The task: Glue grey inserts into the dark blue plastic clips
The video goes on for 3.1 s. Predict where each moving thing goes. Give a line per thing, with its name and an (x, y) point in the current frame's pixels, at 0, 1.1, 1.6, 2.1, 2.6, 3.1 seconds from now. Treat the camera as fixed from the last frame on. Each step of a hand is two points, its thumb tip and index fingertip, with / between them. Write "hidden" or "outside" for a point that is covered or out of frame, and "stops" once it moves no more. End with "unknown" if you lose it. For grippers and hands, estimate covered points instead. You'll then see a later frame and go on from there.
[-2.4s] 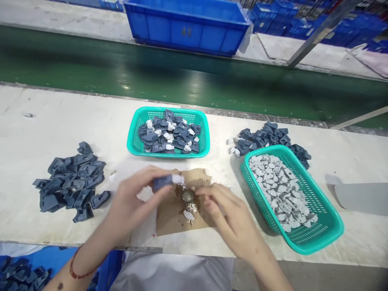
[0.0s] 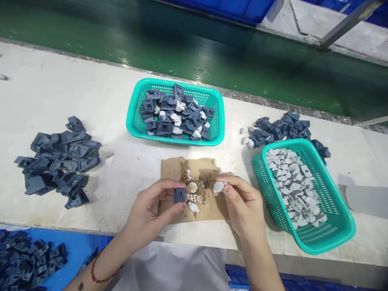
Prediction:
small grey insert: (219, 187) (222, 184) (213, 186) (197, 188) (205, 192) (193, 193)
right hand: (222, 185)/(218, 181) (222, 187)/(212, 181) (212, 187)/(209, 182) (199, 187)/(202, 197) (207, 184)/(211, 196) (194, 189)/(198, 201)

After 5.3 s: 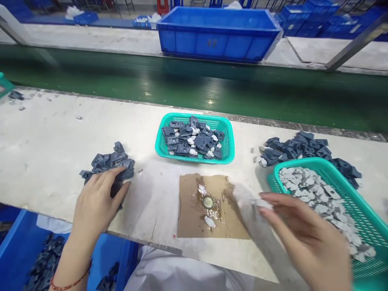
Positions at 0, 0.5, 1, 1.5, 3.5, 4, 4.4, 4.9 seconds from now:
dark blue plastic clip: (121, 176) (154, 189) (190, 204) (194, 207) hidden hidden hidden hidden
small grey insert: hidden (216, 203) (220, 204) (209, 206) hidden hidden hidden hidden
dark blue plastic clip: hidden hidden hidden hidden hidden (137, 165) (177, 193) (185, 197)
left hand: (130, 182)/(130, 169) (157, 192)/(152, 189) (193, 207)/(189, 200) (198, 214)/(201, 203) (151, 155)/(150, 139) (141, 168)/(138, 157) (181, 196)/(176, 192) (189, 200)/(191, 192)

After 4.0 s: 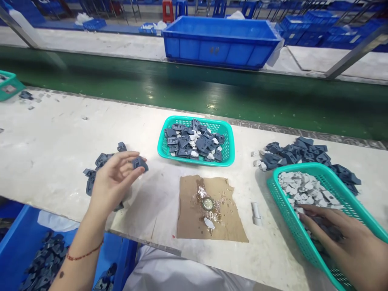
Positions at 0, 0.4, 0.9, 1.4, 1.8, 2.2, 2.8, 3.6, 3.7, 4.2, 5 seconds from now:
dark blue plastic clip: (140, 164) (178, 193) (186, 197) (187, 198) (189, 202) (190, 199) (197, 208) (198, 212) (199, 215) (203, 219) (182, 150)
small grey insert: hidden hidden (224, 197) (218, 199) (213, 202) (217, 202) (215, 206) (207, 211) (210, 214) (210, 219) (192, 146)
left hand: (144, 167)/(141, 157) (182, 195)/(177, 191) (189, 200)/(191, 193) (192, 201)/(197, 194) (193, 206)/(198, 198) (196, 205)/(198, 195) (197, 212)/(204, 209) (200, 216)/(204, 217) (202, 218)/(204, 220) (206, 225)/(206, 223) (189, 155)/(189, 143)

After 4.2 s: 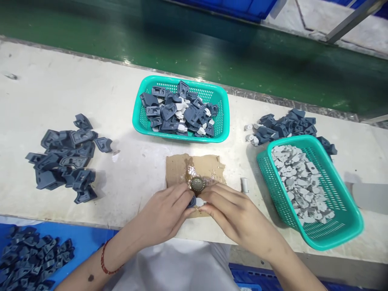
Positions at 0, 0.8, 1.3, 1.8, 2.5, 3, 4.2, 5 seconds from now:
dark blue plastic clip: (192, 201) (163, 122) hidden hidden hidden hidden hidden hidden
small grey insert: (200, 202) (178, 116) hidden hidden hidden hidden hidden hidden
dark blue plastic clip: hidden hidden hidden (77, 140) (183, 184) (185, 185) (187, 189) (186, 193)
small grey insert: hidden hidden hidden hidden (228, 175) (213, 179) (210, 185) (199, 190)
left hand: (195, 208)/(196, 205) (174, 129)/(174, 112) (102, 140)/(98, 124) (85, 140)/(94, 131) (186, 187)/(191, 177) (191, 190)/(196, 180) (194, 195)/(194, 185) (194, 195)/(193, 192)
right hand: (202, 205)/(198, 209) (285, 173)/(276, 171) (275, 173)/(271, 174) unknown

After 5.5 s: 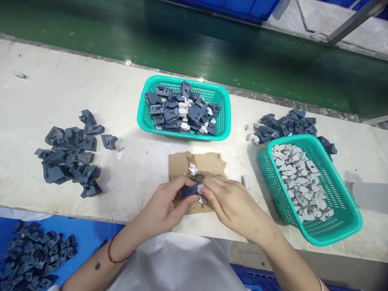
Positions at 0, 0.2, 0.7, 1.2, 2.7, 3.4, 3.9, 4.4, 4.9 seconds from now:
dark blue plastic clip: (110, 141) (110, 141) (110, 141) (104, 143) (177, 177) (188, 184) (189, 191) stops
small grey insert: hidden hidden hidden (304, 183) (212, 180) (216, 186) (212, 188) stops
left hand: (197, 195)/(195, 193) (198, 199)/(196, 196) (197, 124)/(193, 96) (110, 137)/(102, 125) (185, 183)/(182, 174) (189, 189)/(186, 175) (191, 197)/(196, 188) (194, 199)/(201, 191) (202, 206)/(206, 192)
right hand: (201, 187)/(204, 201) (200, 191)/(201, 203) (294, 182)/(284, 178) (296, 187)/(301, 178) (214, 185)/(206, 179) (212, 189)/(219, 184) (209, 191)/(216, 188) (209, 190)/(211, 190) (209, 192)/(212, 191)

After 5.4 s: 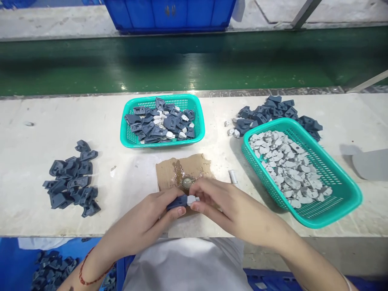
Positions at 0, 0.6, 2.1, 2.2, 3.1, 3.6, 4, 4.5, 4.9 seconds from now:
dark blue plastic clip: (178, 202) (184, 197) hidden hidden hidden hidden hidden hidden hidden
dark blue plastic clip: hidden hidden hidden hidden (86, 152) (92, 161) (133, 181) (163, 189) (162, 187)
small grey insert: hidden hidden hidden hidden (268, 157) (227, 169) (199, 181) (189, 182) (194, 183)
left hand: (183, 209)/(188, 211) (190, 200)/(197, 197) (135, 132)/(132, 110) (115, 135)/(113, 115) (96, 154)/(94, 146) (101, 158)/(104, 156) (134, 181)/(133, 171) (166, 192)/(163, 185) (169, 192)/(170, 184)
right hand: (192, 202)/(192, 206) (197, 196)/(201, 210) (269, 163)/(261, 163) (268, 164)/(263, 165) (267, 157)/(265, 157) (226, 168)/(220, 167) (195, 180)/(200, 187) (192, 182)/(196, 191) (196, 180)/(201, 189)

